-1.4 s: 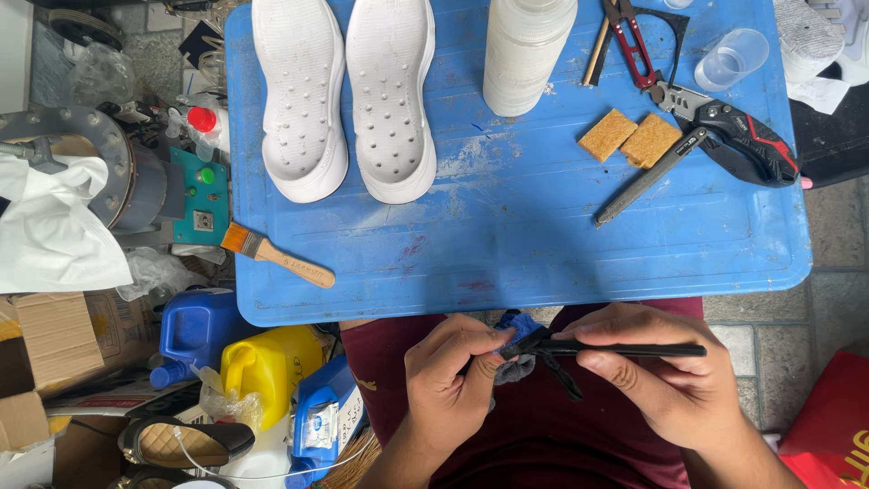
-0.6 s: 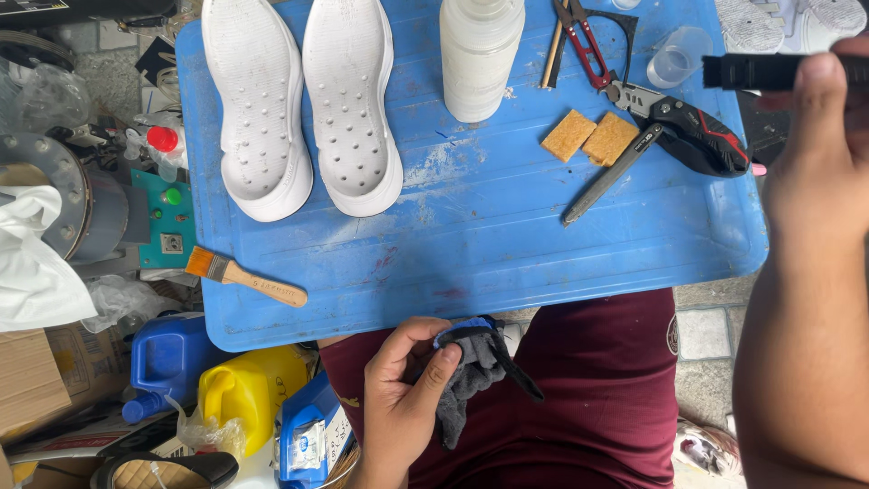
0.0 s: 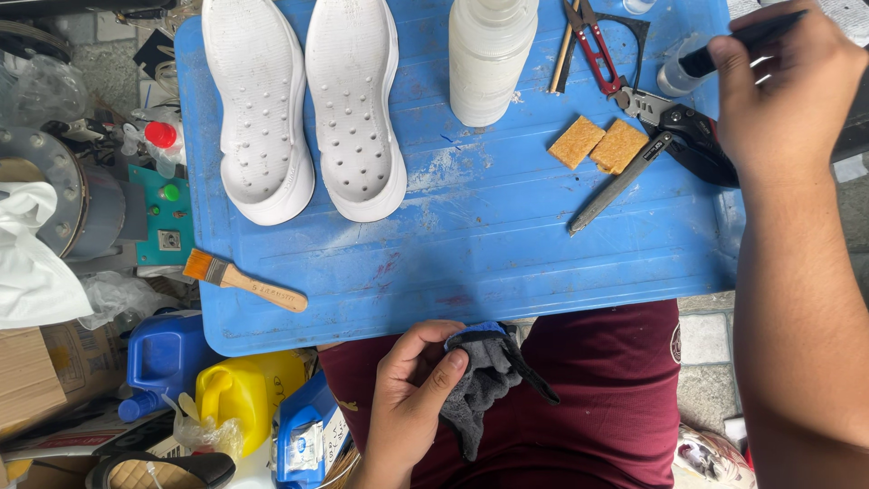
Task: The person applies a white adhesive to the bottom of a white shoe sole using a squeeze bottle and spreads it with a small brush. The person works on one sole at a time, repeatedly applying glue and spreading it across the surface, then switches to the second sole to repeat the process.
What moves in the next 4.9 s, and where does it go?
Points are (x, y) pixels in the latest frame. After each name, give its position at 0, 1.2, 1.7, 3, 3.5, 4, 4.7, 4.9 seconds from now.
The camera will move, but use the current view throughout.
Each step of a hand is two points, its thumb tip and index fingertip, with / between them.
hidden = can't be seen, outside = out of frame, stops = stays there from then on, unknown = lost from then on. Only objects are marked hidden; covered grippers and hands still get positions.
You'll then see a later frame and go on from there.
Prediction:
black plastic brush: (744, 39) (598, 354) (577, 350) (561, 400) (556, 393) (625, 260) (594, 262) (599, 261)
blue and gray cloth glove: (481, 376) (509, 376) (494, 364) (472, 401) (487, 413) (328, 417) hidden hidden
left hand: (462, 359)/(462, 335) (508, 362)/(506, 343) (497, 369)/(491, 375) (444, 363)/(462, 332) (457, 365)/(459, 344) (327, 400)/(322, 390) (369, 361)/(358, 335) (362, 376)/(350, 351)
right hand: (730, 55)/(745, 49) (575, 367)/(585, 341) (582, 353)/(587, 334) (551, 418)/(562, 399) (572, 402)/(575, 389) (621, 272)/(638, 272) (591, 268)/(607, 243) (596, 268)/(609, 245)

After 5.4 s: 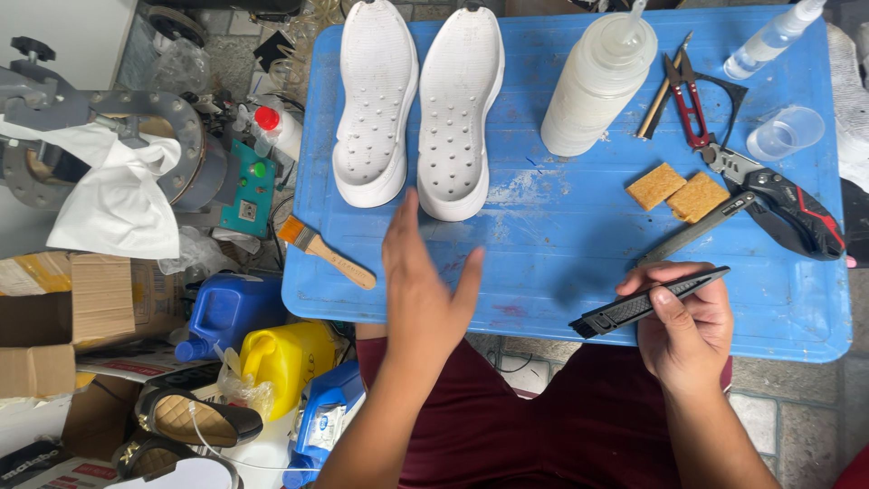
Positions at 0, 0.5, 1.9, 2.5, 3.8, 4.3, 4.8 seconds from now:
black plastic brush: (646, 302) (679, 305) (658, 172) (683, 392) (581, 422) (594, 430) (598, 423)
blue and gray cloth glove: hidden hidden hidden (394, 377) (448, 369) (459, 397) (447, 433)
tape-wrapped squeeze bottle: (596, 86) (596, 86) (566, 79) (565, 363) (519, 417) (530, 441) (528, 425)
white shoe sole: (456, 114) (488, 169) (457, 179) stops
left hand: (474, 253)/(411, 198) (517, 270)/(432, 205) (404, 299)/(392, 299) (368, 339)/(374, 350) (465, 421)/(480, 400) (487, 456)/(484, 425) (442, 421)/(436, 394)
right hand: (661, 295)/(659, 281) (697, 294)/(683, 276) (616, 96)/(632, 96) (587, 420)/(616, 325) (533, 456)/(527, 370) outside/(521, 391) (542, 468)/(527, 372)

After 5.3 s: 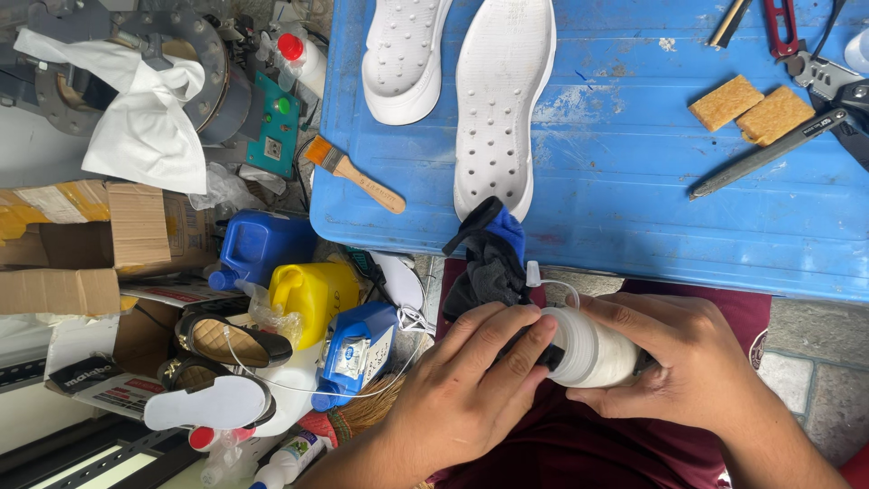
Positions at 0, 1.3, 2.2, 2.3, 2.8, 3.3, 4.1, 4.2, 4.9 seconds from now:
black plastic brush: hidden (639, 371) (631, 376) (621, 377) (646, 373) (638, 377) (633, 364) (629, 365) (834, 281)
blue and gray cloth glove: (489, 272) (499, 281) (495, 325) (496, 322) (482, 363) (488, 308) (468, 305) (464, 305) (388, 322)
tape-wrapped squeeze bottle: (588, 349) (577, 365) (578, 336) (573, 335) (583, 340) (579, 348) (582, 334) (577, 335) (731, 227)
left hand: (539, 379)/(552, 323) (508, 364)/(501, 354) (545, 370)/(512, 333) (537, 365)/(512, 329) (481, 369)/(462, 342) (522, 356)/(513, 335) (535, 354)/(547, 332) (532, 355)/(542, 336) (380, 324)/(376, 297)
right hand: (580, 395)/(579, 299) (572, 412)/(559, 320) (555, 373)/(594, 310) (552, 367)/(594, 311) (557, 374)/(597, 298) (570, 387)/(582, 308) (565, 372)/(591, 298) (559, 373)/(583, 301) (704, 279)/(797, 195)

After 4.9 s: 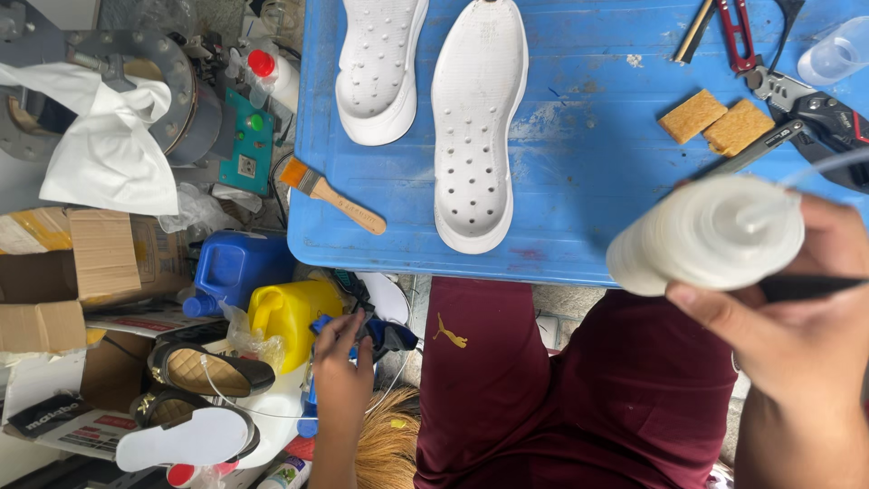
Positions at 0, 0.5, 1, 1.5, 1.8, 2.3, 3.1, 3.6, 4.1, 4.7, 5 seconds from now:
black plastic brush: (794, 287) (714, 93) (684, 209) (600, 306) (609, 324) (577, 326) (615, 168) (741, 179) (749, 174) (741, 181) (738, 182)
tape-wrapped squeeze bottle: (699, 236) (645, 54) (654, 52) (654, 52) (654, 52) (654, 52) (636, 72) (726, 101) (731, 94) (724, 100) (726, 101)
white shoe sole: (477, 126) (477, 126) (477, 126) (488, 183) (491, 236) (475, 267) (445, 282) (465, 294) (472, 297) stops
left hand: (365, 337)/(360, 311) (391, 310)/(381, 319) (406, 242)/(405, 216) (455, 244)/(447, 215) (432, 266)/(448, 250) (418, 232)/(474, 216) (399, 235)/(479, 222) (416, 239)/(511, 230) (415, 249)/(520, 246) (421, 255)/(517, 246) (417, 254)/(513, 241)
right hand: (677, 287)/(758, 205) (625, 87)/(690, 19) (626, 203)/(640, 162) (547, 307)/(536, 249) (577, 310)/(537, 272) (547, 325)/(497, 290) (678, 93)/(613, 78) (805, 130)/(757, 134) (777, 125)/(765, 134) (758, 133)/(754, 156) (758, 134)/(752, 156)

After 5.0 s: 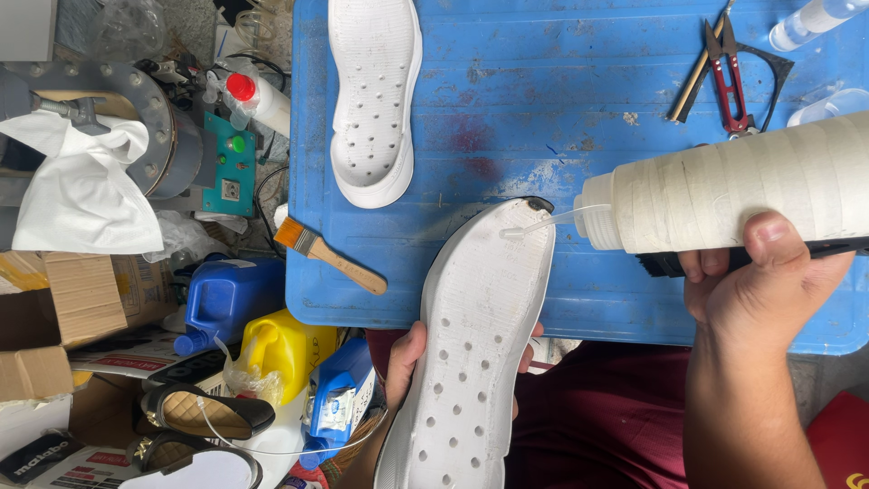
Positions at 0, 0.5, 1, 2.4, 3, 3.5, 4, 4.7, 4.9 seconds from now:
black plastic brush: (740, 257) (736, 264) (731, 269) (781, 290) (767, 309) (768, 327) hidden hidden hidden
tape-wrapped squeeze bottle: (730, 189) (726, 198) (718, 204) (696, 239) (683, 258) (681, 279) (678, 296) (668, 321) (670, 324)
white shoe sole: (470, 353) (466, 350) (466, 347) (467, 344) (468, 343) (471, 340) (474, 338) (468, 334) (466, 331)
left hand: (414, 321)/(510, 295) (410, 314)/(510, 291) (411, 311)/(505, 286) (411, 304)/(504, 285) (413, 308)/(496, 290) (417, 306)/(490, 282) (419, 305)/(483, 278) (415, 292)/(499, 262) (412, 290)/(495, 260)
right hand: (761, 215)/(753, 227) (759, 223)/(746, 231) (753, 227)/(737, 244) (725, 264)/(715, 246) (704, 288)/(703, 234) (707, 315)/(699, 257) (711, 337)/(690, 299) (697, 370)/(700, 280) (704, 370)/(697, 297)

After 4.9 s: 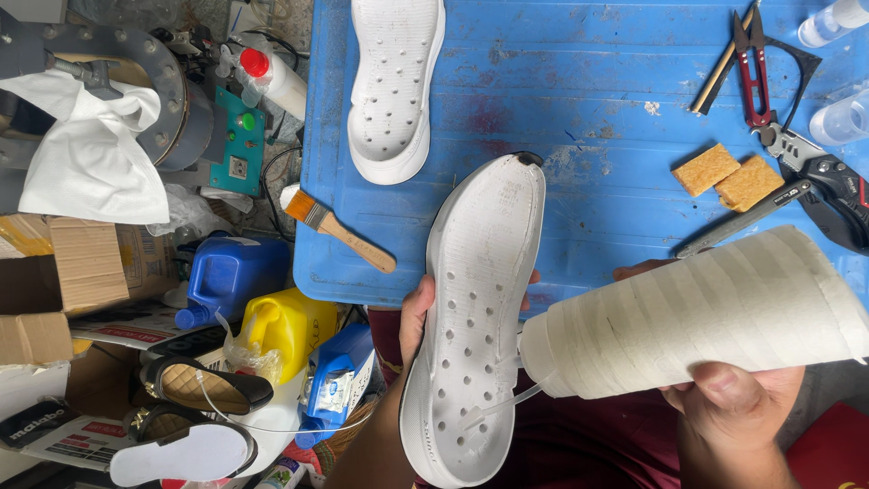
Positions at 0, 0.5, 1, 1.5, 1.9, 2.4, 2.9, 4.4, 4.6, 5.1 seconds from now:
black plastic brush: hidden hidden (623, 326) (617, 267) (637, 202) (662, 270) (683, 246) (678, 249) (659, 256) (670, 269)
tape-wrapped squeeze bottle: (690, 316) (677, 327) (612, 260) (603, 190) (687, 107) stops
white shoe sole: (474, 321) (471, 308) (474, 297) (479, 307) (478, 319) (476, 329) (501, 341) stops
left hand: (422, 277)/(506, 251) (419, 269)/(501, 241) (419, 270)/(501, 240) (426, 274)/(511, 246) (422, 293)/(508, 248) (418, 304)/(499, 253) (454, 334)/(522, 272) (463, 348)/(528, 321) stops
right hand: (719, 367)/(712, 295) (700, 372)/(698, 312) (700, 242)/(627, 223) (689, 175)/(606, 173) (707, 122)/(625, 112) (710, 222)/(668, 231) (664, 245)/(691, 241) (650, 243)/(669, 270) (640, 250)/(660, 275) (637, 261)/(655, 289)

